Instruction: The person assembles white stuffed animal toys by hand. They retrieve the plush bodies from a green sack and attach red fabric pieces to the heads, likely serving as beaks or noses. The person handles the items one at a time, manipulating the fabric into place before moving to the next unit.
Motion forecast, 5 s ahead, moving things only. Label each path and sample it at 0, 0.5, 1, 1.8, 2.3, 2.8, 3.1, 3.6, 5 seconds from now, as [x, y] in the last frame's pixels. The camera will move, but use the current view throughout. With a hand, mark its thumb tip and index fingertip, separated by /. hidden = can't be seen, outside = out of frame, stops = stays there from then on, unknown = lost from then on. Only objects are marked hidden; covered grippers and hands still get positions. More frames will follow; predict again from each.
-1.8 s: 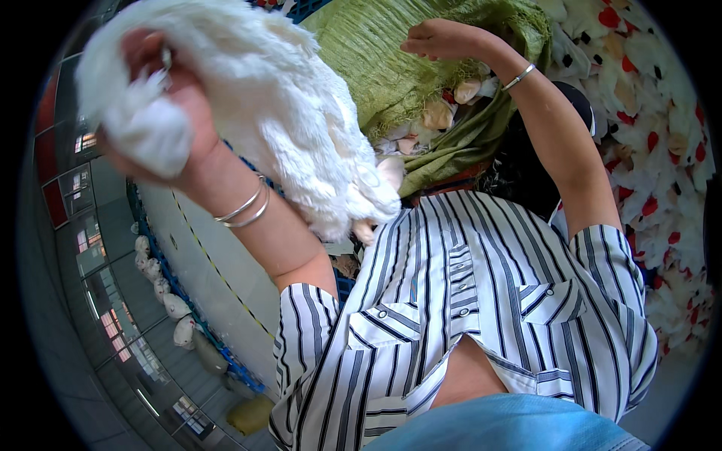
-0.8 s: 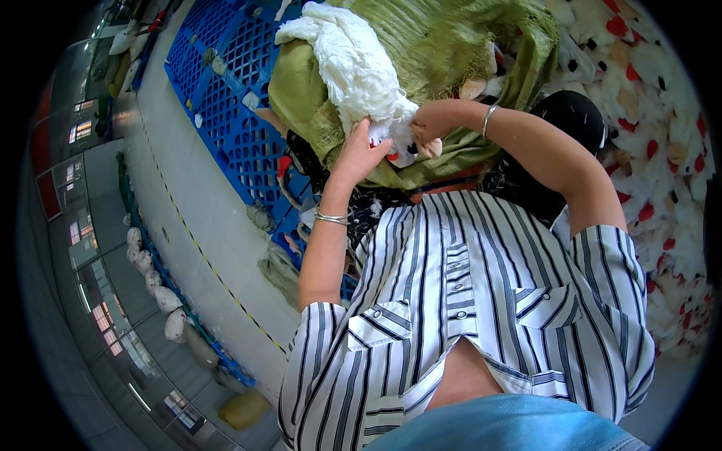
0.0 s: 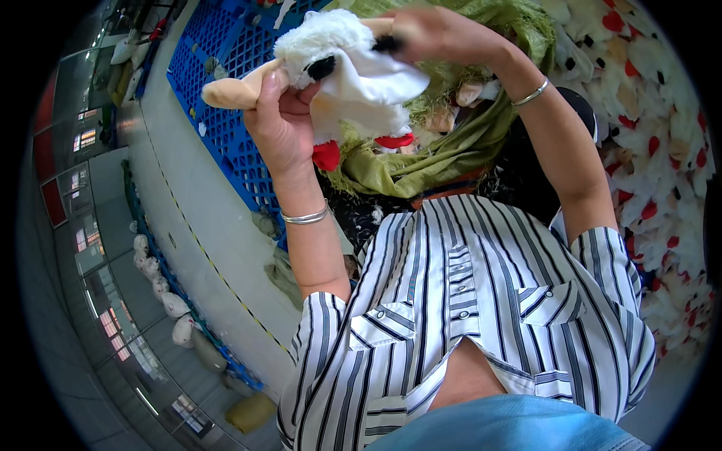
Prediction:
white plush lamb skin: [352, 85] [376, 99] [420, 93] [381, 91] [378, 88] [360, 99] [367, 158] [395, 106] [402, 103]
left hand: [268, 74]/[279, 59] [197, 133]/[217, 114] [373, 98]/[358, 77] [321, 71]/[338, 62] [317, 64]/[339, 50] [286, 90]/[278, 64] [235, 36]/[230, 35] [380, 67]/[375, 56] [379, 57]/[383, 56]
right hand: [397, 43]/[374, 29] outside [393, 15]/[392, 30] [386, 87]/[376, 69] [384, 74]/[386, 76] [392, 38]/[373, 38] [375, 53]/[365, 76] [379, 66]/[378, 61] [388, 44]/[387, 42]

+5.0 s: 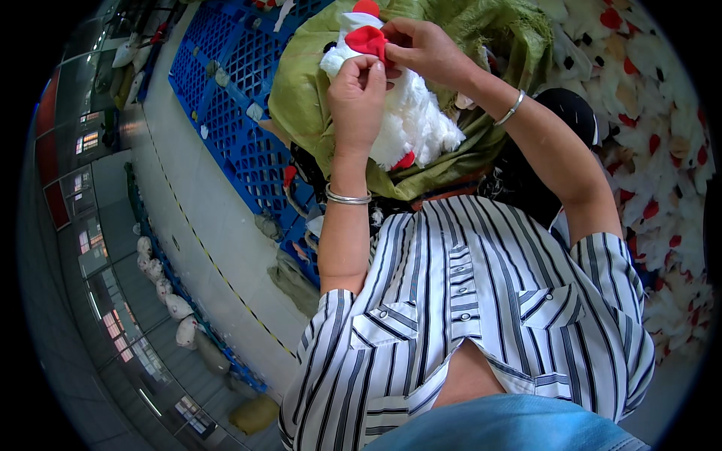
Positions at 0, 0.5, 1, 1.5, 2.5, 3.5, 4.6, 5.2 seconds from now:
white plush lamb skin: [400, 107] [394, 106] [399, 91] [411, 78] [425, 114] [426, 103] [421, 104] [375, 79]
left hand: [376, 61]/[380, 61] [366, 68]/[365, 54] [339, 77]/[323, 68] [378, 120]/[380, 111] [315, 54]/[332, 56] [367, 67]/[371, 64] [346, 81]/[347, 74] [165, 162]/[168, 156]
right hand: [385, 48]/[384, 47] [380, 39]/[377, 47] [391, 53]/[391, 52] [412, 9]/[411, 15] [368, 77]/[367, 55] [394, 36]/[383, 41] [391, 46]/[388, 53] outside

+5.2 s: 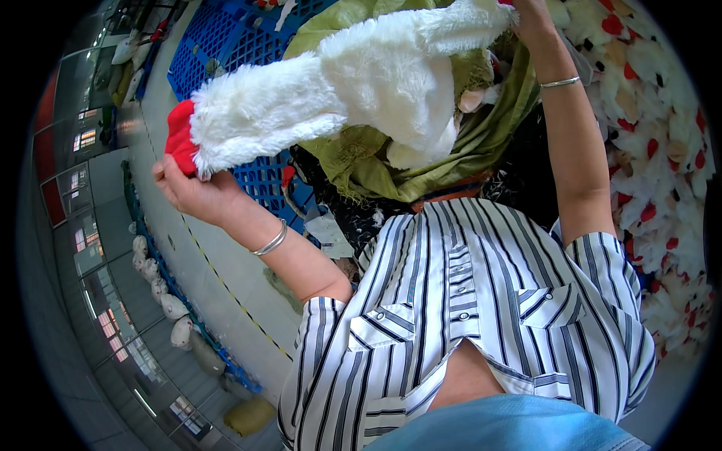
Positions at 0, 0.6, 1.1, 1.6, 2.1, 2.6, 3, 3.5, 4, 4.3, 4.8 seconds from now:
white plush lamb skin: [384, 79] [372, 115] hidden hidden hidden hidden hidden hidden hidden hidden hidden
green woven sack: [412, 96] [412, 96] [412, 96] [421, 80] [404, 85] [404, 86] [409, 75] [430, 62] [414, 76] [417, 72] [428, 64]
left hand: [166, 156]/[169, 151] [241, 92]/[237, 68] [438, 95]/[434, 84] [420, 79]/[423, 90] [421, 131]/[420, 142] [294, 11]/[302, 16] [472, 84]/[467, 76] [462, 116]/[457, 94] [398, 131]/[387, 134] [477, 123]/[476, 103] [448, 115]/[441, 115]
right hand: outside [386, 120]/[381, 96] unknown

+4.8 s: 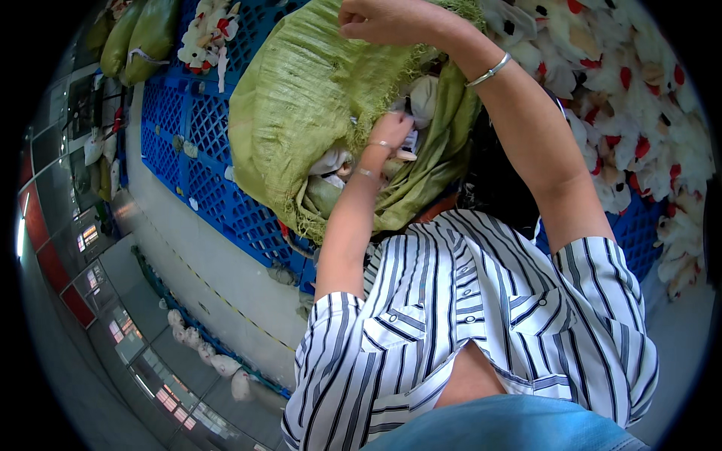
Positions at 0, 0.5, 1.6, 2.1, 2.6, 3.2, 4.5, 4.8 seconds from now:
white plush lamb skin: [404, 138] [379, 171] [364, 156] [373, 136] [375, 139] [385, 133] [352, 165] [350, 160]
green woven sack: [350, 113] [338, 125] [323, 138] stops
left hand: [407, 121]/[401, 123] [347, 212]/[345, 220] [337, 186]/[335, 165] [316, 188]/[287, 157] [334, 179]/[327, 170] [337, 179]/[328, 157] [277, 143]/[294, 131] [265, 147]/[284, 132]
right hand: [349, 29]/[356, 28] [347, 62]/[355, 54] [292, 106]/[293, 104] [305, 53]/[312, 59] [303, 51]/[305, 58] [308, 23]/[311, 42] [318, 168]/[323, 147] [322, 173]/[322, 157]

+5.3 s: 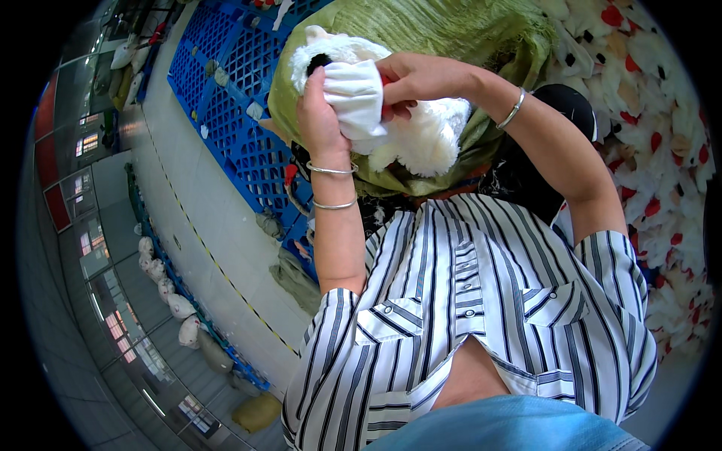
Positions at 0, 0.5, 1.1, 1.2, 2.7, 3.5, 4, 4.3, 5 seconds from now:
white plush lamb skin: [389, 113] [409, 96] [384, 110] [384, 116] [408, 119] [410, 116] [385, 116] [369, 119] [408, 124]
left hand: [315, 70]/[338, 65] [372, 111]/[369, 101] [288, 31]/[277, 36] [301, 32]/[291, 41] [368, 74]/[360, 62] [347, 66]/[342, 62] [255, 87]/[267, 74] [213, 125]/[226, 119] [398, 56]/[390, 55]
right hand: [377, 108]/[378, 110] outside/[422, 2] [393, 71]/[389, 63] [397, 69]/[393, 59] [367, 46]/[368, 55] [368, 50]/[373, 50] [414, 94]/[416, 70] [425, 64]/[423, 56] [394, 32]/[385, 30]

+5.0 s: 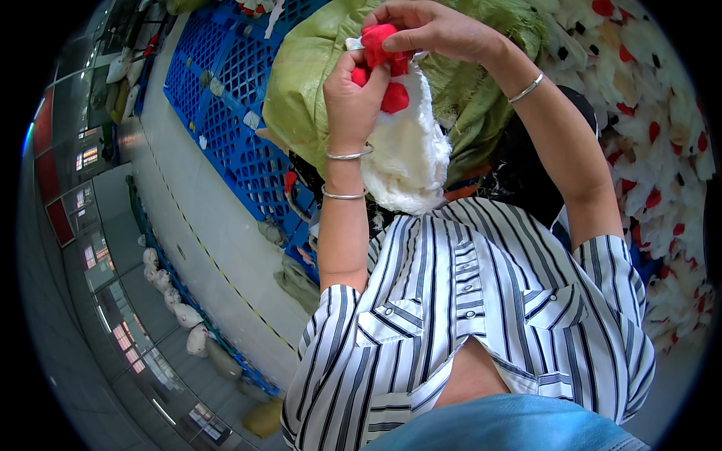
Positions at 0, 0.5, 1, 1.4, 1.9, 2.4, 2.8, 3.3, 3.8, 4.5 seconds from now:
white plush lamb skin: [400, 130] [379, 120] hidden hidden hidden hidden hidden hidden hidden hidden
white plush lamb skin: hidden hidden hidden hidden [374, 97] [390, 92] [397, 115] [405, 106] [383, 77] [387, 109]
left hand: [387, 61]/[379, 60] [284, 54]/[299, 49] [376, 100]/[380, 102] [422, 137]/[418, 148] [268, 92]/[287, 68] [274, 67]/[289, 70] [310, 67]/[314, 83] [343, 73]/[343, 56] [230, 109]/[244, 118] [258, 128]/[262, 132]
right hand: [381, 38]/[373, 36] [385, 115]/[375, 83] unknown

